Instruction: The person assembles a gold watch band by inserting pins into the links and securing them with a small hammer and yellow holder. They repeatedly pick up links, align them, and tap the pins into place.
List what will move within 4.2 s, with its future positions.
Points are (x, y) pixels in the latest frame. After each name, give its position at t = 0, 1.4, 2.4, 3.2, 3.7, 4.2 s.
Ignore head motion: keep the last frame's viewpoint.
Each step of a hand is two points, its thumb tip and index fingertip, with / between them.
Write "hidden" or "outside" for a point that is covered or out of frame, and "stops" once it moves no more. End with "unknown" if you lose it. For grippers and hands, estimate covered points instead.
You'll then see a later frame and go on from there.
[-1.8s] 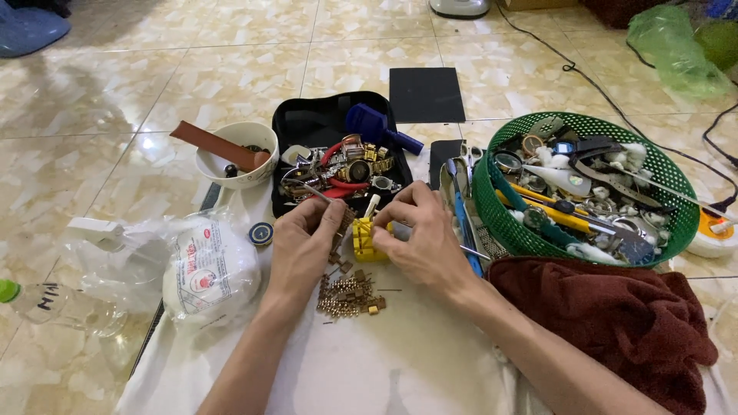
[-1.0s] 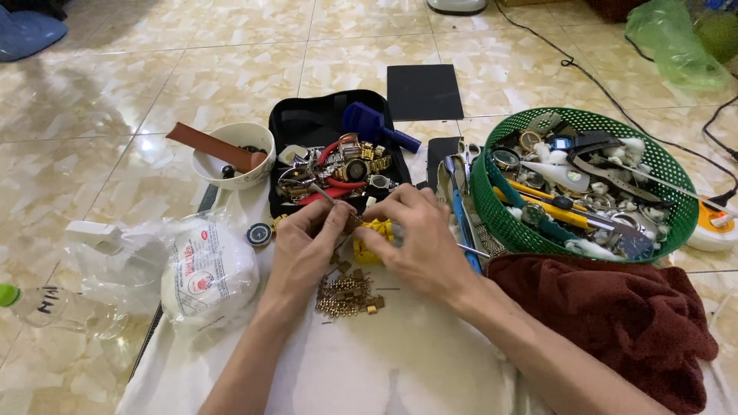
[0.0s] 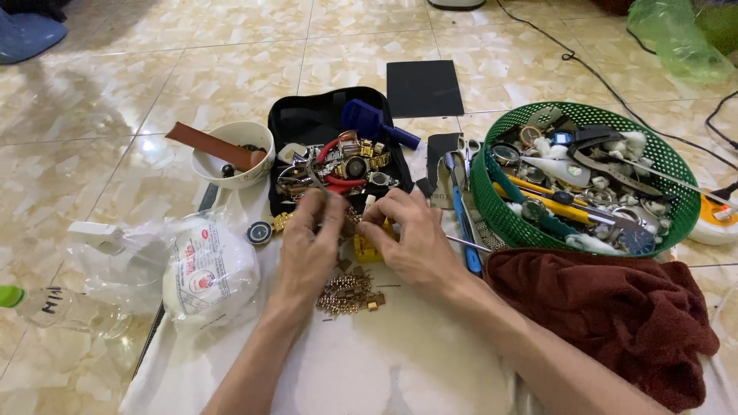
gold watch band section: (351, 221) (349, 227) (364, 234) (365, 237) (371, 235) (373, 236)
thin metal pin punch: (317, 182) (317, 181) (340, 188) (351, 193) (371, 200) (386, 196)
left hand: (338, 196)/(351, 205) (322, 194)/(334, 214) (341, 197)/(352, 216) (354, 205)/(360, 201) (370, 215)/(376, 228) (371, 234)/(365, 230)
right hand: (362, 230)/(364, 231) (365, 230)/(358, 223) (386, 235)/(377, 228) (387, 235)/(380, 230) (375, 217)/(372, 201) (385, 203)/(381, 196)

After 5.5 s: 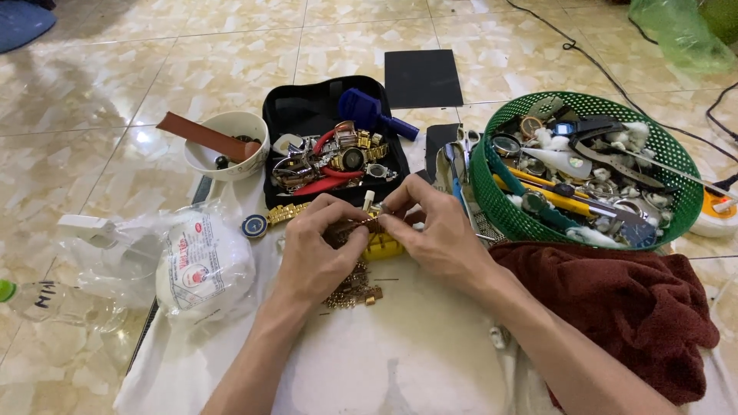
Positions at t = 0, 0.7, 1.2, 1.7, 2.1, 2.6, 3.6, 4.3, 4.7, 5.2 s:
gold watch band section: (364, 225) (363, 229) (360, 231) (358, 231) (360, 230) (360, 231) (359, 230) (351, 231) stops
thin metal pin punch: (392, 214) (399, 213) (402, 210) (403, 214) (401, 208) (392, 206) (396, 208) (378, 208) stops
left hand: (362, 229)/(369, 222) (367, 233)/(371, 226) (369, 232)/(371, 226) (365, 232)/(369, 229) (366, 232)/(371, 228) (366, 232)/(368, 230) (368, 232)/(368, 229) (385, 225)/(379, 223) stops
right hand: (381, 221)/(383, 212) (391, 221)/(386, 212) (391, 221)/(387, 211) (385, 224)/(387, 213) (385, 216)/(384, 205) (386, 207)/(377, 200) (381, 213)/(373, 206) stops

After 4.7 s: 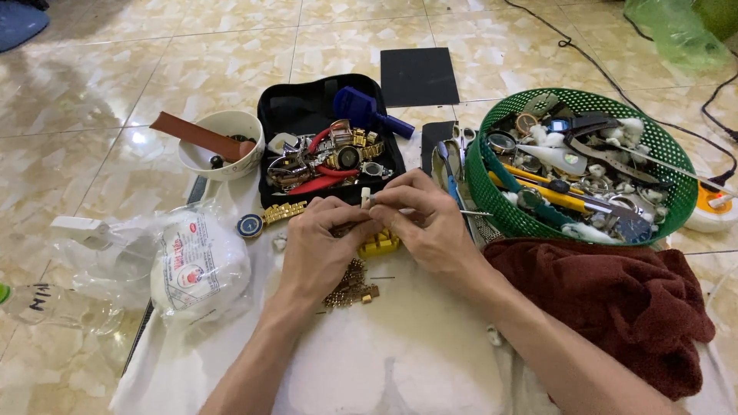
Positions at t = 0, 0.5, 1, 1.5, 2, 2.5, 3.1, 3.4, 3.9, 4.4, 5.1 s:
small watchmaker's hammer: (470, 212) (470, 212) (470, 212) (410, 190) (435, 189) (437, 181) (438, 176) (435, 180) (431, 172) (401, 202) (453, 217)
gold watch band section: (346, 228) (344, 230) (345, 225) (345, 226) (346, 226) (346, 225) (346, 226) (347, 225) (346, 226) (347, 223) (332, 215)
thin metal pin punch: (372, 202) (372, 202) (372, 209) (375, 209) (374, 209) (375, 208) (374, 208) (376, 207) (376, 206) (345, 185) (305, 174)
left hand: (378, 221)/(375, 220) (381, 221)/(376, 213) (378, 220)/(375, 211) (381, 225)/(371, 217) (382, 224)/(372, 215) (383, 224)/(373, 217) (382, 225)/(373, 216) (385, 224)/(375, 215) (381, 227)/(375, 215) (366, 203)/(359, 198) (331, 181)/(331, 185)
right hand: (373, 210)/(366, 201) (373, 210)/(367, 200) (376, 211)/(368, 201) (426, 195)/(410, 192) (448, 195)/(435, 184) (455, 179)/(442, 176) (457, 177)/(442, 171) (455, 184)/(443, 179) (451, 177)/(436, 169) (405, 209)/(395, 196) (355, 259)/(358, 261)

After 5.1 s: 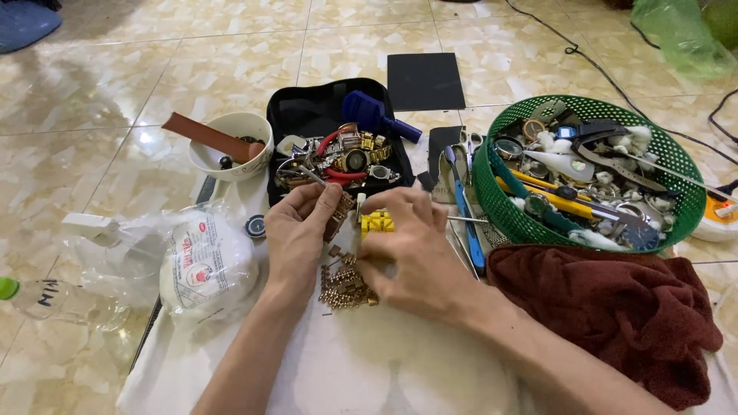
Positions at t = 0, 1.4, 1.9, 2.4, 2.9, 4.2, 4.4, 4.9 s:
gold watch band section: (338, 217) (352, 221) (361, 218) (363, 227) (367, 218) stops
thin metal pin punch: (312, 176) (339, 184) (339, 181) (343, 184) (345, 193) stops
left hand: (337, 184)/(337, 187) (354, 192)/(347, 197) (354, 189)/(350, 196) (358, 195)/(355, 204) (362, 207)/(366, 209) (355, 206)/(367, 217) stops
right hand: (361, 262)/(363, 264) (360, 225)/(361, 223) (371, 223)/(364, 219) (375, 231)/(375, 225) stops

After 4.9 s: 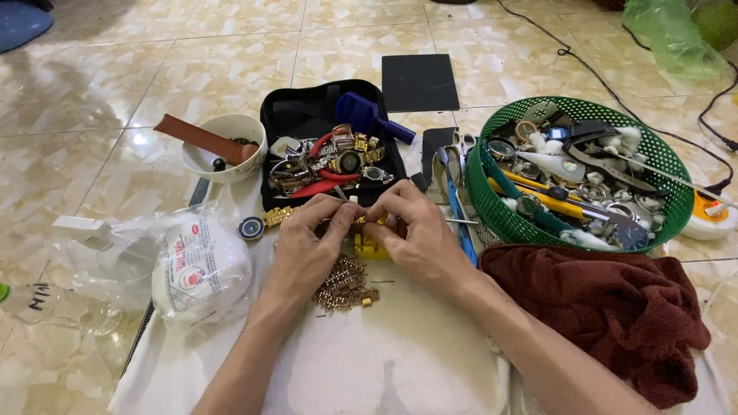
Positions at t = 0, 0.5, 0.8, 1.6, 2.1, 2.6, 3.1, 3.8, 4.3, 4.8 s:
small watchmaker's hammer: (454, 221) (454, 221) (454, 221) (454, 221) (454, 221) (454, 221) (454, 221) (408, 214) (408, 212) (403, 196)
thin metal pin punch: (341, 195) (345, 197) (349, 199) (356, 205) stops
left hand: (351, 203)/(364, 214) (354, 205)/(362, 218) (354, 206)/(362, 215) (360, 206)/(366, 220) (360, 210)/(365, 218) (364, 211)/(366, 222) stops
right hand: (367, 229)/(364, 225) (367, 232)/(364, 227) (369, 229)/(366, 226) (368, 257)/(364, 208) (370, 258)/(364, 207) (364, 213)/(354, 204) (380, 205)/(366, 199) (409, 216)/(389, 211) (408, 215)/(390, 214) (413, 199)/(398, 196)

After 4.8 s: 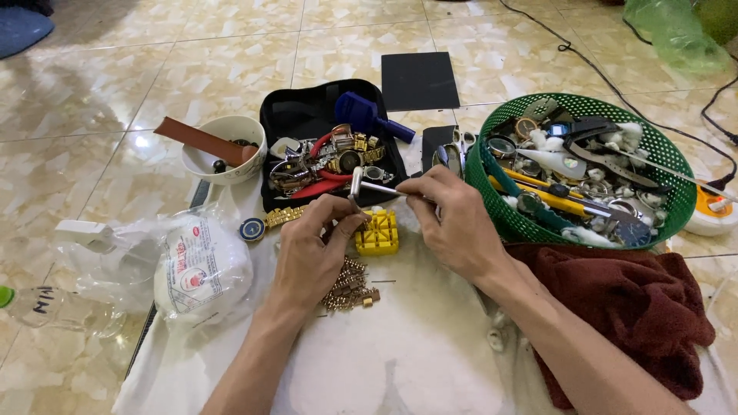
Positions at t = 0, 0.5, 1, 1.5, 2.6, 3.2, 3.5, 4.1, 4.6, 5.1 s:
small watchmaker's hammer: (401, 194) (408, 191) (407, 178) (406, 173) (406, 173) (408, 171) (406, 173) (400, 182) (411, 168) (410, 178)
right hand: (412, 197)/(397, 194) (421, 196)/(411, 187) (429, 180)/(412, 173) (427, 176)/(413, 171) (432, 172)/(413, 170) (438, 171)/(416, 168) (432, 176)/(416, 174) (426, 185)/(408, 179) (440, 173)/(423, 165) (434, 184)/(417, 171)

